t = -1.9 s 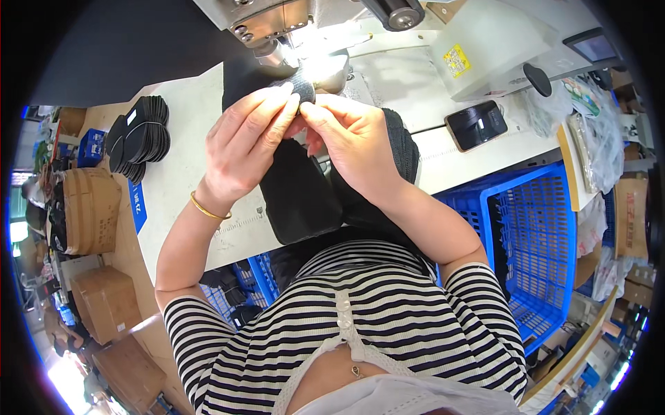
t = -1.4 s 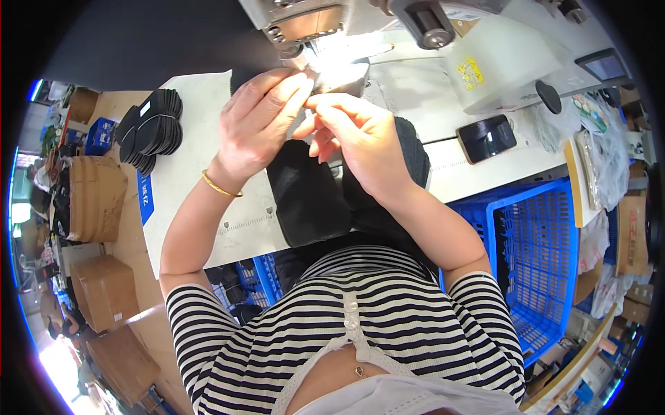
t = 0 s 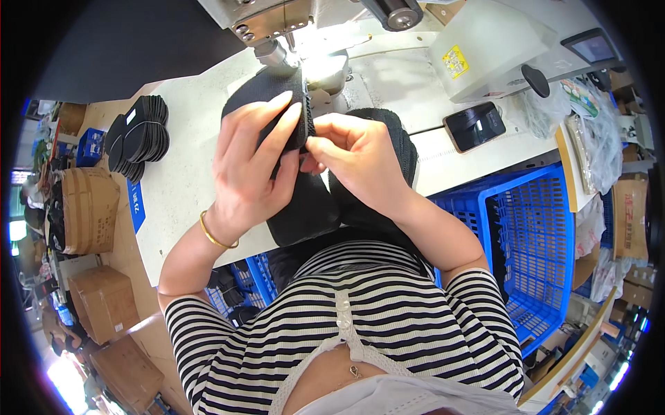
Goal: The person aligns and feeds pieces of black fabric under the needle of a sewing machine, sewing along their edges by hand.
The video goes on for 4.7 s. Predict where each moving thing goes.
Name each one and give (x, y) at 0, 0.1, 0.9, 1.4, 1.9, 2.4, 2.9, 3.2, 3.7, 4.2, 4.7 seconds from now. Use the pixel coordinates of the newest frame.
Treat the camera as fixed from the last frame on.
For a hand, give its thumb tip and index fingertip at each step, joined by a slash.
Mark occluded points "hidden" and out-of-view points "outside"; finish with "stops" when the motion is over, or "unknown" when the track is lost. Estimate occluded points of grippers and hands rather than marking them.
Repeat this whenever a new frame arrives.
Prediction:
black two-layer fabric piece: (268, 104) (265, 109) (248, 96) (216, 89) (211, 127) (272, 110) (264, 98) (257, 76) (274, 107) hidden hidden
smooth black fabric piece: (306, 207) (306, 207) (306, 207) (306, 207) (306, 207) (306, 207) (306, 207) (306, 207) (306, 207) (306, 207) (299, 193)
black knit fabric piece: (395, 143) (395, 143) (395, 143) (395, 143) (395, 143) (395, 143) (395, 143) (395, 143) (350, 164) stops
left hand: (278, 144)/(293, 113) (275, 157)/(288, 130) (287, 139)/(298, 110) (274, 106)/(283, 79) (282, 107)/(290, 75) (249, 125)/(266, 99) (293, 141)/(306, 108) (284, 119)/(296, 85) (267, 115)/(248, 80) (246, 51)/(243, 46) (289, 181)/(265, 148)
right hand: (312, 132)/(300, 139) (312, 146)/(297, 149) (319, 111)/(309, 130) (312, 102)/(301, 114) (308, 114)/(296, 123) (289, 125)/(292, 140) (312, 123)/(299, 127) (308, 107)/(297, 119) (332, 152)/(362, 117) (356, 172)/(374, 127) (367, 161)/(377, 139)

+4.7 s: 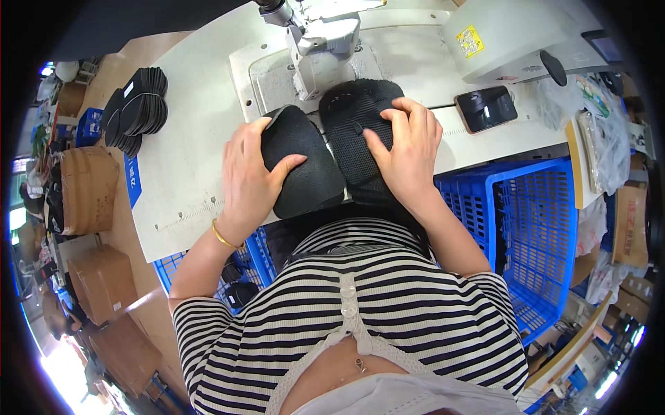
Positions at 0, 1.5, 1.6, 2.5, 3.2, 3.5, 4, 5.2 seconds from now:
smooth black fabric piece: (301, 161) (267, 53) (269, 53) (284, 36) (261, 16) (251, 17) (257, 16) (273, 67)
left hand: (291, 154)/(267, 117) (256, 19)/(248, 13) (256, 20)/(249, 14) (276, 96)/(295, 66) (277, 76)/(291, 41) (283, 75)/(293, 39) (286, 70)/(294, 40) (293, 128)/(309, 106)
right hand: (374, 136)/(386, 114) (328, 68)/(315, 84) (328, 68)/(315, 85) (313, 94)/(288, 76) (290, 80)/(275, 54) (296, 82)/(280, 50) (299, 83)/(281, 52) (324, 109)/(322, 127)

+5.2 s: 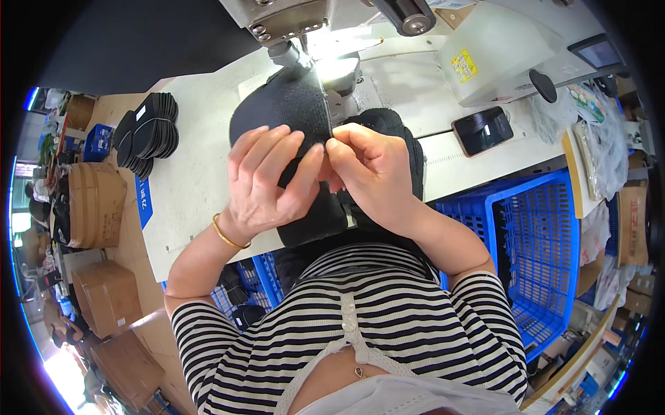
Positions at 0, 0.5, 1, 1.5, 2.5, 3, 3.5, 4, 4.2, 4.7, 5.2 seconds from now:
smooth black fabric piece: (281, 112) (247, 87) (224, 88) (222, 98) (273, 100) (262, 70) (285, 102) hidden hidden hidden hidden
smooth black fabric piece: (316, 220) (316, 220) (316, 220) (316, 220) (316, 220) (316, 220) (316, 220) (316, 220) (306, 192) (301, 170) (270, 145)
black knit fabric piece: (387, 124) (387, 124) (387, 124) (387, 124) (387, 124) (387, 124) (370, 163) (367, 171) (359, 173) hidden hidden
left hand: (299, 160)/(313, 141) (290, 123)/(300, 98) (283, 99)/(294, 73) (288, 106)/(296, 77) (308, 145)/(320, 109) (298, 112)/(308, 84) (243, 87)/(243, 71) (282, 115)/(267, 91) (295, 191)/(270, 157) (289, 154)/(279, 125) (254, 138)/(242, 116)
right hand: (326, 143)/(325, 159) (324, 103)/(314, 122) (324, 112)/(311, 124) (320, 125)/(309, 136) (323, 132)/(309, 126) (319, 108)/(308, 117) (367, 174)/(394, 134) (378, 174)/(383, 139) (381, 168)/(384, 153) (341, 152)/(333, 144) (347, 176)/(344, 164)

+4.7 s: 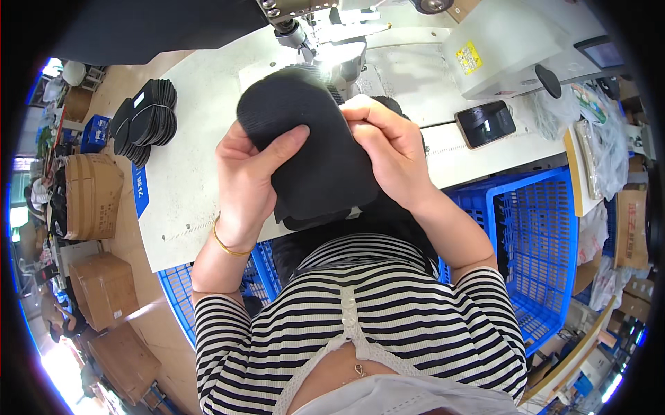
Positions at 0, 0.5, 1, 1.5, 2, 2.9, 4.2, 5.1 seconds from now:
smooth black fabric piece: (309, 145) (277, 120) (285, 82) (286, 75) (300, 66) (270, 37) (264, 66) (262, 76)
left hand: (292, 136)/(283, 106) (257, 118)/(245, 97) (267, 48)/(262, 36) (264, 40)/(256, 29) (290, 105)/(299, 80) (286, 92)/(300, 62) (291, 119)/(312, 81) (299, 121)/(315, 94)
right hand: (346, 135)/(338, 127) (351, 160)/(349, 148) (338, 99)/(328, 98) (326, 89)/(317, 89) (330, 105)/(310, 90) (308, 103)/(291, 69) (317, 121)/(297, 110) (335, 106)/(323, 124)

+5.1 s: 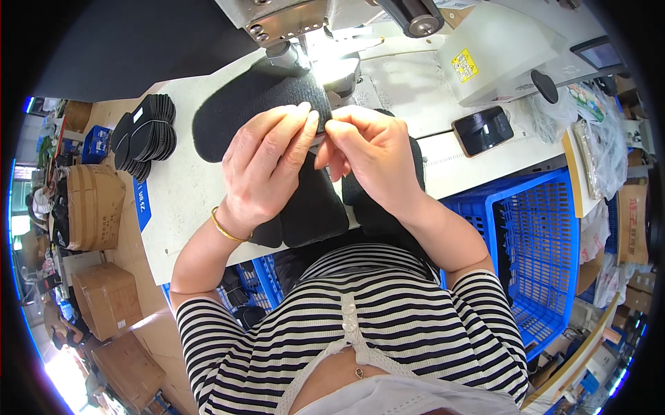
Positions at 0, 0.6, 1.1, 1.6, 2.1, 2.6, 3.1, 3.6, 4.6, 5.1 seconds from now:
smooth black fabric piece: (255, 106) (221, 92) (217, 103) (222, 151) (286, 113) (270, 93) (259, 76) (283, 103) hidden hidden
smooth black fabric piece: (267, 232) (267, 232) (267, 232) (267, 232) (267, 232) (267, 232) (267, 232) (267, 232) (230, 193) (250, 151)
black knit fabric piece: (364, 199) (364, 199) (364, 199) (364, 199) (364, 199) (364, 199) (364, 199) (372, 162) (368, 152) (355, 177)
left hand: (296, 141)/(310, 115) (285, 106)/(296, 80) (290, 106)/(298, 78) (294, 108)/(301, 75) (272, 141)/(288, 111) (301, 135)/(313, 103) (296, 116)/(304, 86) (246, 65)/(253, 56) (255, 176)/(222, 159) (296, 144)/(294, 129)
right hand: (331, 126)/(320, 144) (325, 106)/(311, 119) (316, 124)/(304, 135) (316, 127)/(305, 139) (320, 139)/(307, 128) (318, 127)/(309, 133) (314, 106)/(301, 114) (365, 168)/(391, 126) (391, 154)/(401, 131) (359, 150)/(345, 140)

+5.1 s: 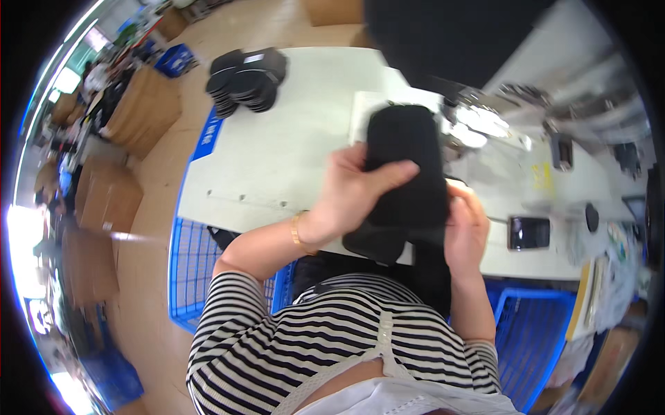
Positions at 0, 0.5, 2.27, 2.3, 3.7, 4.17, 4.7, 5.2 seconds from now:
smooth black fabric piece: (405, 166) (427, 167) (469, 142) (470, 143) (475, 126) (467, 145) (447, 160) (443, 146)
left hand: (409, 174)/(409, 161) (377, 152)/(375, 131) (404, 156)/(426, 141) (403, 155)/(427, 141) (416, 142)/(432, 124) (392, 156)/(429, 143) (389, 197)/(421, 181) (405, 174)/(430, 164)
right hand: (445, 202)/(438, 190) (430, 213)/(430, 202) (431, 169)/(415, 148) (430, 169)/(414, 149) (418, 164)/(419, 124) (418, 172)/(410, 145) (427, 192)/(411, 194) (443, 175)/(425, 183)

